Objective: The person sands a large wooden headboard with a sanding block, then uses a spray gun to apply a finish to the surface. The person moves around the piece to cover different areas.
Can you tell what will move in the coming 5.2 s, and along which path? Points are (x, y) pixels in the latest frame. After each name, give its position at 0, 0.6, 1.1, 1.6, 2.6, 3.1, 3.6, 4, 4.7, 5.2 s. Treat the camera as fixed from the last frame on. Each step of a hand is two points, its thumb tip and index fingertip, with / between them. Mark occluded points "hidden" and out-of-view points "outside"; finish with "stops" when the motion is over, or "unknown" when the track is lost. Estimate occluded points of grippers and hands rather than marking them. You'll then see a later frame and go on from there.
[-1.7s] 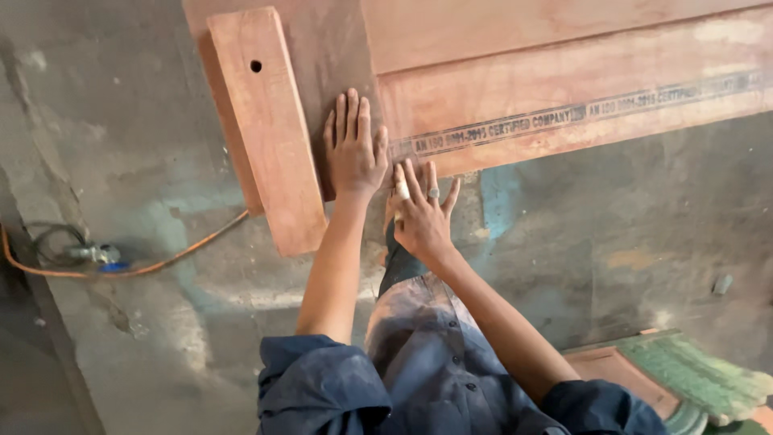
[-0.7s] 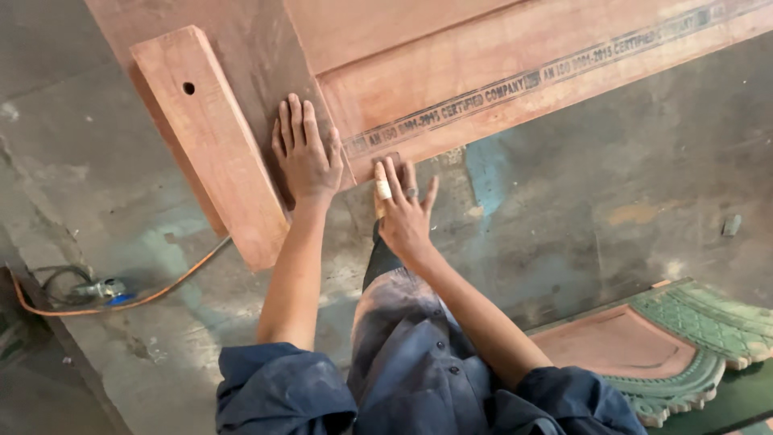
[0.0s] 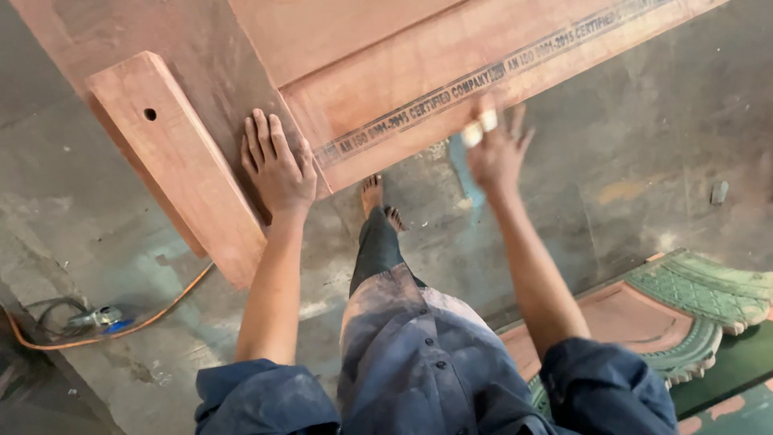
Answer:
small brown sandpaper piece: (487, 103) (522, 86) hidden hidden hidden hidden (546, 38) (446, 97) (327, 177) (291, 130)
left hand: (304, 141)/(274, 118) (312, 137)/(284, 113) (311, 140)/(282, 115) (300, 146)/(273, 122) (293, 143)/(275, 118) (294, 145)/(272, 120) (339, 138)/(314, 105) (463, 130)/(439, 110) (345, 174)/(336, 176) (296, 132)/(289, 137)
right hand: (467, 132)/(481, 97) (479, 101)/(531, 75) (454, 104)/(477, 77) (442, 97)/(471, 69) (345, 129)/(352, 92) (416, 69)/(447, 39) (507, 65)/(525, 27) (482, 143)/(452, 119) (475, 132)/(459, 116) (521, 91)/(510, 74)

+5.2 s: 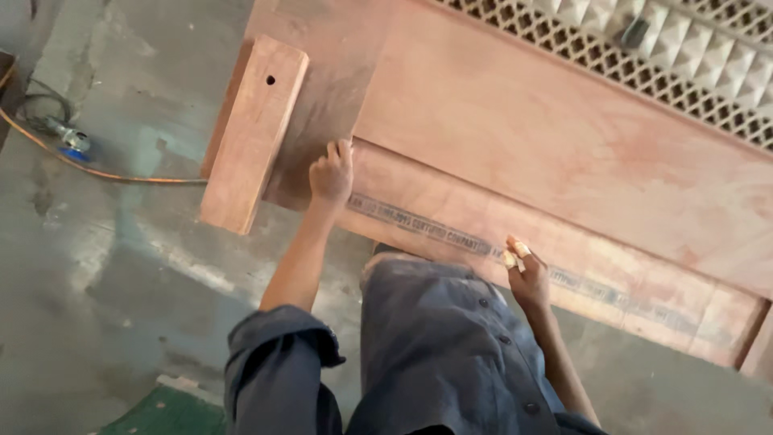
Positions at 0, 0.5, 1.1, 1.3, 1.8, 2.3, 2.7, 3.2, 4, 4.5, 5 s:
small brown sandpaper piece: (345, 145) (348, 138) (338, 143) (386, 173) (516, 229) (564, 257) (641, 287) (700, 289) (736, 296) (692, 357) (740, 282)
left hand: (347, 149)/(340, 148) (350, 146)/(349, 138) (348, 140)/(346, 139) (398, 171)/(391, 168) (522, 224)/(519, 224) (571, 254)/(577, 252) (652, 286)/(650, 283) (699, 289)/(694, 291) (737, 310)/(735, 302) (691, 353)/(686, 356) (744, 279)/(734, 278)
right hand: (505, 251)/(508, 235) (516, 259)/(520, 242) (567, 310)/(570, 295) (615, 327)/(616, 312) (705, 378)/(706, 360) (752, 405)/(750, 389) outside outside outside outside outside

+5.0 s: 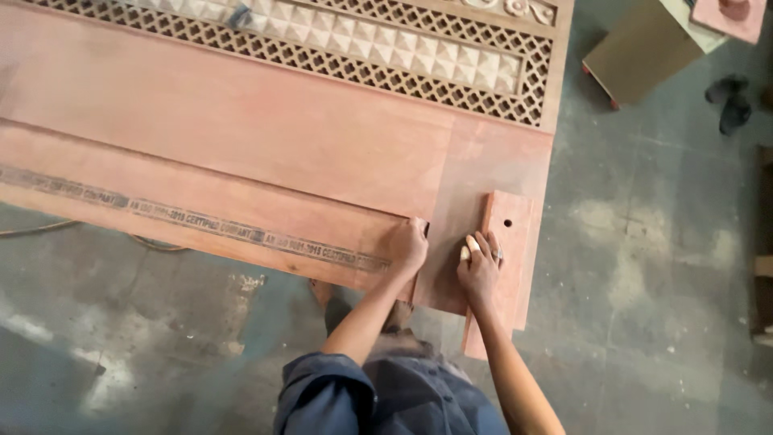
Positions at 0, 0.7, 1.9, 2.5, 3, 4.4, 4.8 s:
small brown sandpaper piece: (424, 228) (370, 259) (197, 234) (97, 151) (56, 69) (69, 28) (69, 28)
orange air hose: (42, 228) (42, 228) (42, 228) (42, 228) (42, 228) (5, 147) (15, 195)
left hand: (422, 223)/(421, 225) (370, 262)/(370, 263) (160, 232)/(164, 235) (64, 148)/(69, 147) (14, 47)/(11, 48) outside outside
right hand: (466, 248)/(470, 236) (454, 232)/(458, 222) (183, 233)/(181, 225) (68, 140)/(73, 127) (43, 65)/(61, 52) outside outside

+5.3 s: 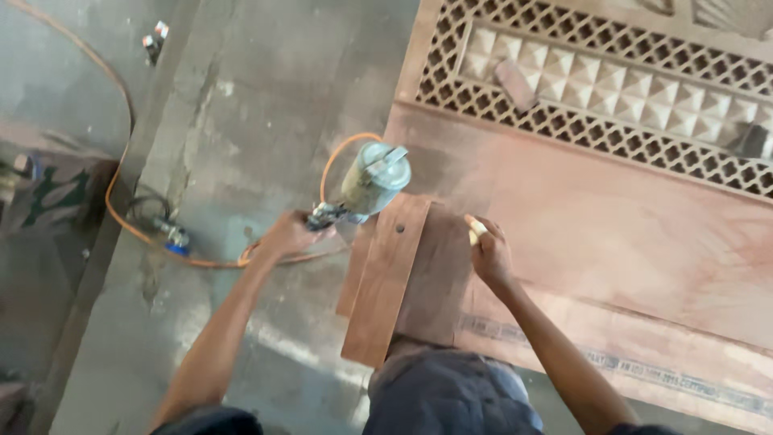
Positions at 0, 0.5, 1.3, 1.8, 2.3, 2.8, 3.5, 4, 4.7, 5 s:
metal spray gun with cup: (362, 191) (377, 215) (421, 247) (533, 262) (549, 260) (538, 222) (564, 226) (485, 214) (486, 309) (471, 277)
orange air hose: (260, 259) (249, 253) (305, 222) (324, 221) (363, 187) (359, 136) (396, 147) (344, 212) (332, 211) (298, 206)
left hand: (333, 231)/(325, 217) (335, 263)/(324, 247) (358, 297)/(359, 271) (358, 301)/(368, 294) (350, 142)/(348, 138) (395, 54)/(382, 49) (433, 59)/(433, 53) (420, 111)/(432, 112) (440, 184)/(471, 198) (464, 179)/(494, 193)
right hand: (477, 238)/(469, 220) (470, 302)/(463, 282) (363, 304)/(385, 274) (449, 266)/(465, 259) (475, 236)/(488, 233) (496, 191)/(505, 191) (540, 178)/(546, 181) (475, 177)/(489, 187) (481, 251)/(483, 256) (471, 233)/(477, 238)

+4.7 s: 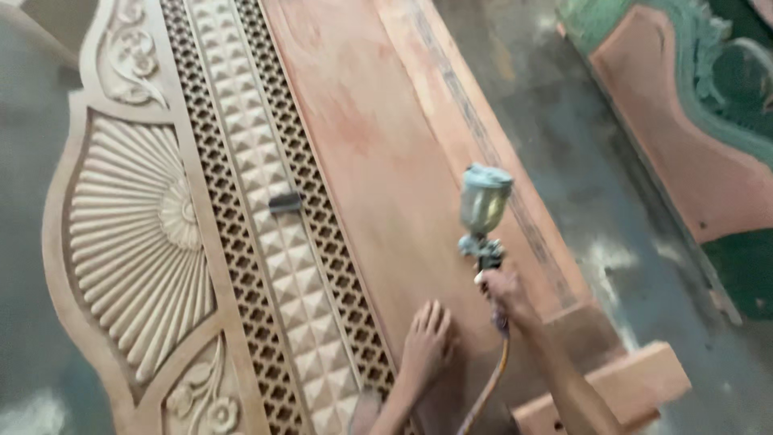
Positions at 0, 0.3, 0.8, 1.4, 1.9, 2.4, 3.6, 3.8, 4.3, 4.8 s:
small brown sandpaper piece: (366, 411) (366, 411) (366, 411) (366, 411) (366, 411) (366, 411) (403, 317) (425, 289) (401, 271) (396, 297)
metal spray gun with cup: (484, 220) (479, 249) (447, 172) (448, 245) (425, 274) (468, 248) (494, 241) (487, 252) (487, 255) (496, 267)
orange air hose: (489, 387) (524, 422) (472, 346) (545, 360) (544, 377) (546, 399) (555, 403) (580, 399) (588, 402) (607, 414)
left hand: (451, 345)/(444, 313) (441, 333)/(433, 302) (426, 253)/(411, 230) (460, 306)/(447, 279) (403, 325)/(374, 311) (447, 331)/(427, 302) (401, 340)/(391, 322) (442, 312)/(417, 293) (425, 286)/(395, 274) (417, 302)/(386, 294)
right hand: (478, 276)/(478, 271) (489, 307)/(483, 296) (450, 228)/(448, 225) (499, 286)/(475, 267) (486, 325)/(459, 305) (499, 308)/(489, 294) (517, 305)/(505, 289) (518, 314)/(503, 294) (527, 320)/(508, 302) (535, 332)/(516, 313)

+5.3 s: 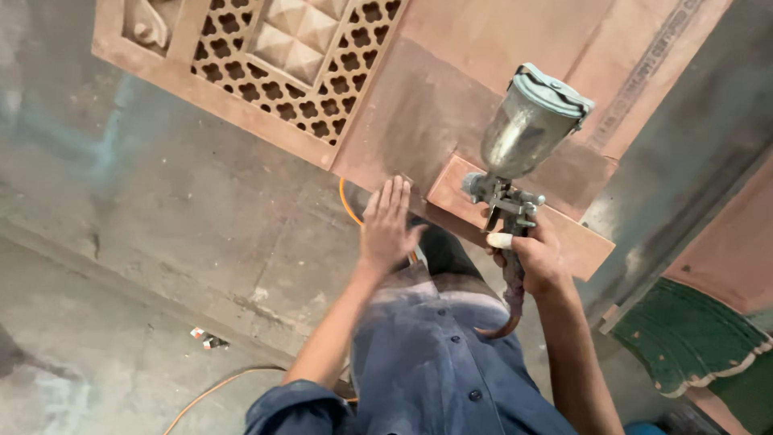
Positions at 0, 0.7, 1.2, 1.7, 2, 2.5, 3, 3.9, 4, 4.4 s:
small brown sandpaper piece: (401, 184) (409, 223) (401, 206) (347, 149) (338, 125) (379, 114) (587, 72) outside outside (502, 39)
metal spray gun with cup: (522, 151) (546, 165) (472, 162) (448, 72) (458, 77) (514, 102) (658, 70) outside outside outside
orange air hose: (489, 334) (506, 348) (506, 337) (438, 260) (443, 252) (471, 266) (578, 248) (616, 179) (601, 179) (540, 125)
left hand: (403, 222)/(393, 180) (396, 215)/(406, 185) (399, 214)/(407, 179) (366, 169)/(360, 131) (365, 172)/(370, 135) (391, 175)/(401, 139) (500, 151)/(502, 113) (482, 97)/(482, 52) (462, 95)/(457, 52) (465, 117)/(447, 81)
right hand: (492, 239)/(488, 212) (517, 249)/(512, 226) (482, 251)/(478, 219) (453, 174)/(451, 148) (484, 176)/(473, 145) (516, 202)/(510, 174) (650, 175)/(644, 156) (637, 56)/(623, 27) (604, 59)/(592, 42) (483, 15)/outside

